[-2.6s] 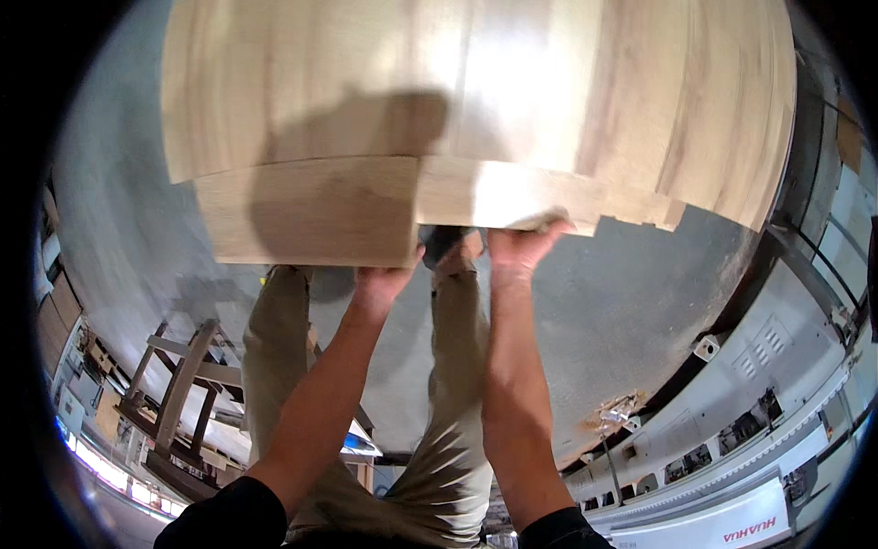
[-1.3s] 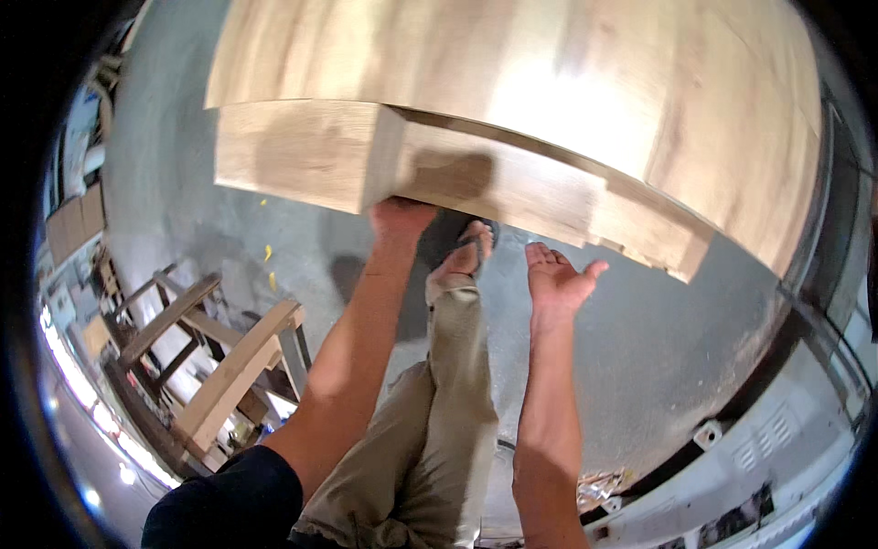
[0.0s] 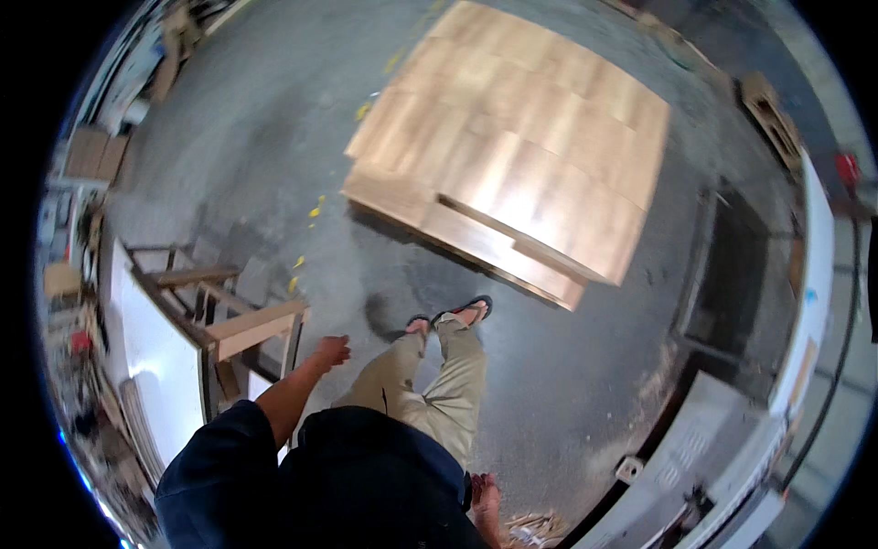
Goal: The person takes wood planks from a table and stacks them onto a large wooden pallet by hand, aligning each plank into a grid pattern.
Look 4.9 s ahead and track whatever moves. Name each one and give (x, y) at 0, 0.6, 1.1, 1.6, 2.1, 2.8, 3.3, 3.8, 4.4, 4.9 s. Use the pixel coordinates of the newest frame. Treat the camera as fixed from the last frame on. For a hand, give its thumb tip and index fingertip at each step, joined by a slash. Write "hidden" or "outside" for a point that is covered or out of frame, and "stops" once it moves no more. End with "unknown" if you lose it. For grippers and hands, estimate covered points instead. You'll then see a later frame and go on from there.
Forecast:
wood plank: hidden hidden (780, 429) (780, 429) (781, 423) (794, 369) (793, 362) (798, 353) hidden hidden
wood plank: hidden hidden hidden hidden hidden (764, 465) (764, 465) (775, 421) (802, 366) (796, 363)
left hand: (348, 337)/(348, 346) (516, 306)/(511, 316) (629, 309)/(621, 314) (787, 360)/(782, 358) (788, 396)/(784, 394) (794, 337)/(793, 335) (791, 330)/(791, 323) (790, 387)/(789, 383) (801, 333)/(799, 331) (792, 358)/(800, 346)
right hand: (490, 473)/(480, 473) (559, 480)/(550, 477) (708, 443)/(704, 437) (781, 425)/(775, 413) (778, 408)/(773, 400) (776, 395)/(774, 401) (776, 397)/(768, 401) (777, 404)/(778, 399) (782, 392)/(778, 388) (788, 369)/(789, 381)

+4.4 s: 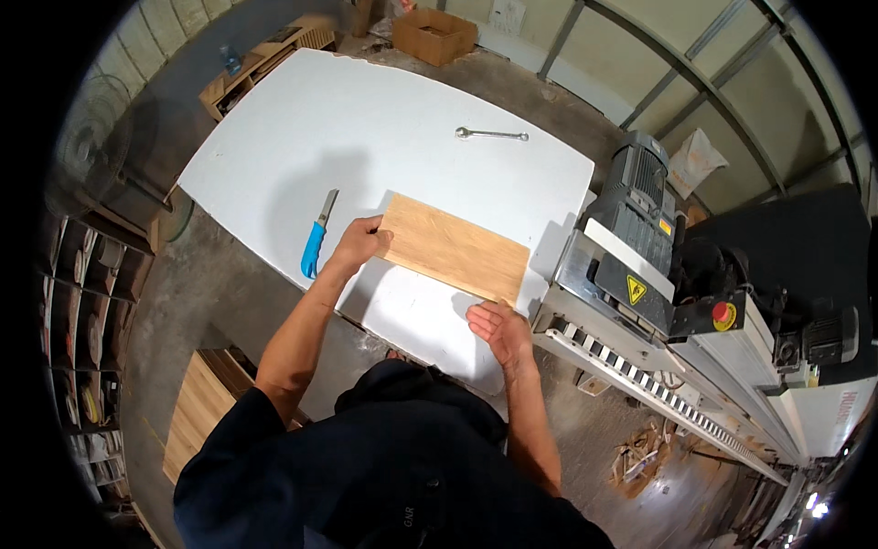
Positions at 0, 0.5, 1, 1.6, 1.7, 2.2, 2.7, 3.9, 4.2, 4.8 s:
wood plank: hidden hidden hidden hidden hidden hidden hidden (595, 269) (593, 273) (520, 273)
left hand: (393, 238)/(397, 226) (444, 250)/(430, 214) (414, 232)/(388, 210) (418, 241)/(406, 246) (420, 238)/(407, 242) (419, 246)/(404, 240) (410, 263)/(402, 224) (395, 286)/(367, 244) (424, 276)/(416, 249) (459, 273)/(461, 262)
right hand: (498, 299)/(489, 300) (459, 269)/(495, 243) (524, 279)/(524, 276) (502, 264)/(500, 263) (495, 262)/(494, 261) (491, 257)/(489, 257) (494, 261)/(492, 260) (530, 272)/(526, 272) (561, 270)/(545, 274) (494, 292)/(482, 288)

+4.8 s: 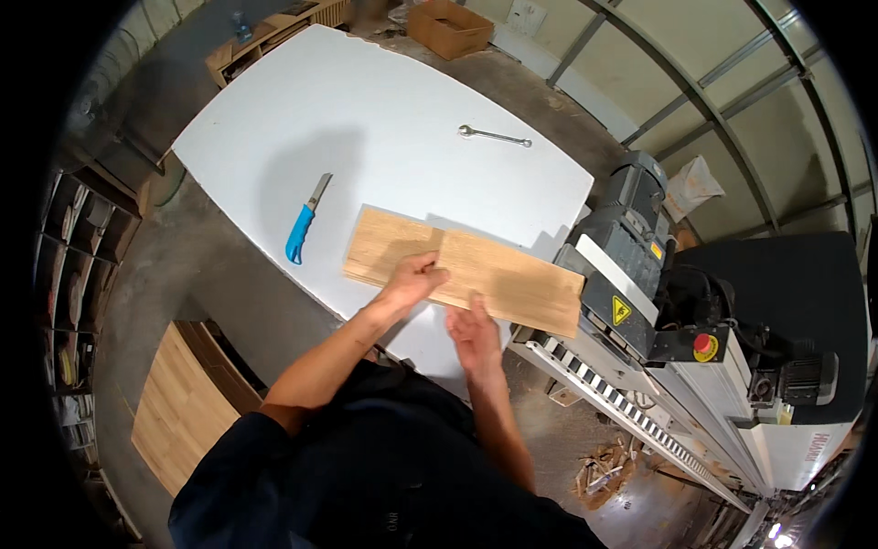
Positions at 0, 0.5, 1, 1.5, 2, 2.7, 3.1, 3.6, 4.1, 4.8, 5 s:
stack of wood planks: (398, 250) (435, 263) (446, 267) (432, 262) (423, 254) (424, 259) (421, 254) (357, 401) (344, 513) (309, 483) (309, 484)
wood plank: (508, 283) (434, 259) (446, 266) hidden hidden hidden hidden hidden hidden hidden hidden
left hand: (447, 275)/(450, 264) (373, 249)/(361, 223) (410, 255)/(395, 219) (383, 244)/(374, 243) (364, 263)/(354, 231) (357, 264)/(344, 223) (362, 257)/(357, 223) (322, 424)/(298, 404) (339, 531)/(333, 528) (299, 489)/(297, 486) (315, 494)/(320, 499)
right hand: (480, 299)/(468, 293) (463, 307)/(457, 305) (487, 271)/(520, 260) (489, 278)/(488, 287) (483, 290)/(498, 276) (481, 297)/(503, 273) (499, 291)/(503, 283) (435, 339)/(445, 336) (354, 463)/(352, 456) (326, 455)/(327, 449) (323, 455)/(324, 450)

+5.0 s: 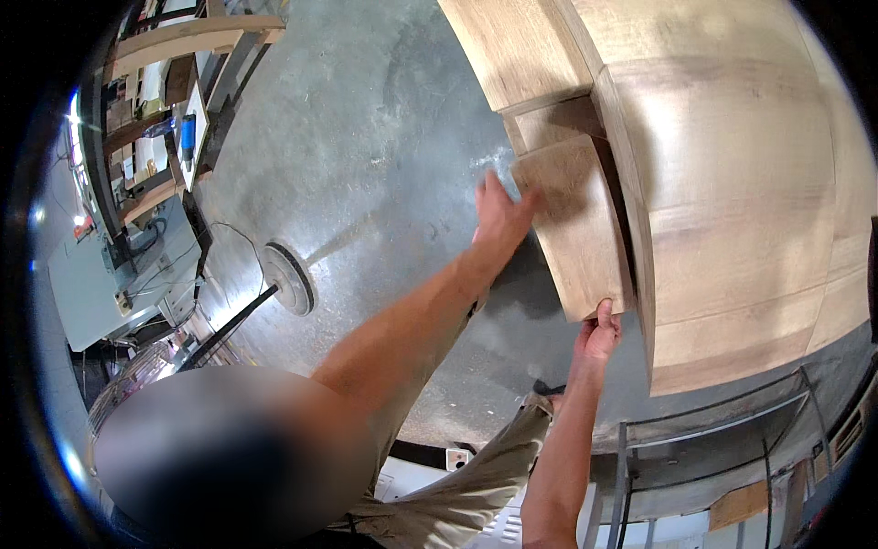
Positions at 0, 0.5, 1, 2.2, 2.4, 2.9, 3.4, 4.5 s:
stack of wood planks: (573, 226) (571, 192) (575, 194) (573, 209) stops
left hand: (529, 188)/(505, 178) (557, 190)/(553, 195) (561, 181)/(554, 188) (645, 272)/(646, 240) (626, 247)/(631, 214) (592, 76)/(590, 46) outside (433, 365)/(431, 356)
right hand: (608, 300)/(611, 296) (608, 271)/(607, 273) (626, 262)/(622, 261) (462, 476)/(501, 479) (448, 464)/(488, 470) (458, 479)/(488, 477) (468, 487)/(474, 479) (506, 523)/(496, 512)

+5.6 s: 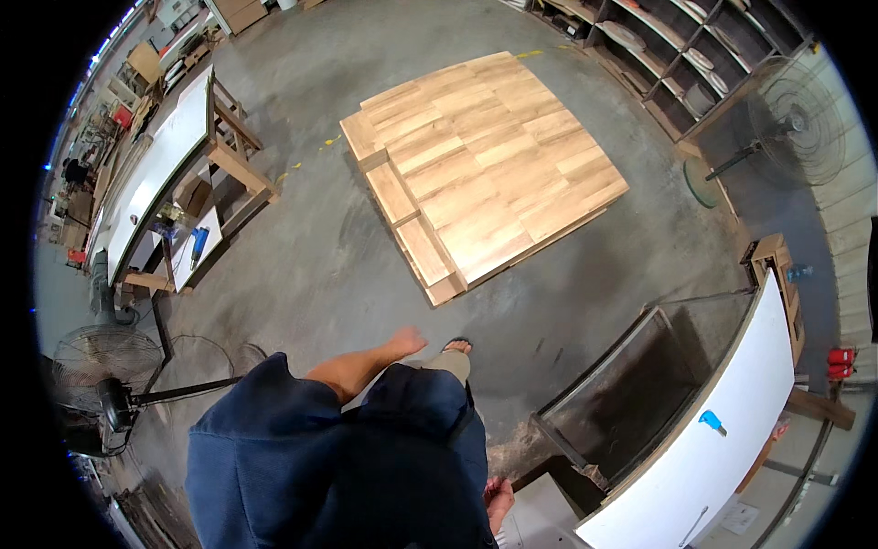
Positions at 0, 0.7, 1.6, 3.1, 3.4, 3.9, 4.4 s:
wood plank: hidden outside outside (642, 511) (646, 503) (639, 507) (640, 498)
left hand: (426, 338)/(417, 334) (440, 317)/(435, 321) (639, 475)/(638, 472) (646, 489)/(674, 477) (665, 464)/(691, 447) (651, 489)/(678, 476) (646, 480)/(672, 467)
right hand: (507, 481)/(500, 480) (504, 484)/(497, 482) outside (618, 526)/(618, 544) (616, 528)/(614, 544) (611, 531)/(612, 546) (615, 523)/(612, 541)

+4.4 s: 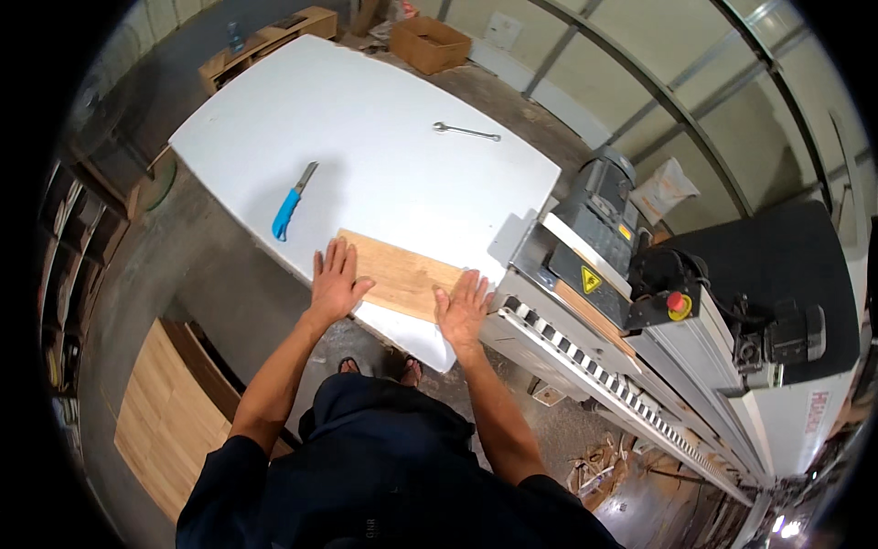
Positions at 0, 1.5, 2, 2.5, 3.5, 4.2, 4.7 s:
wood plank: (593, 316) (410, 283) (401, 282) (391, 282) (395, 282) (394, 283) (384, 280)
wood plank: hidden hidden hidden hidden (615, 332) (615, 332) (568, 265)
left hand: (371, 283)/(351, 248) (319, 278)/(327, 283) (367, 272)/(350, 242) (358, 287)/(337, 246) (334, 302)/(337, 269) (445, 287)/(437, 265) (510, 242)/(498, 249)
right hand: (443, 292)/(474, 275) (417, 335)/(424, 314) (385, 291)/(409, 261) (443, 316)/(476, 291) (452, 327)/(463, 309) stops

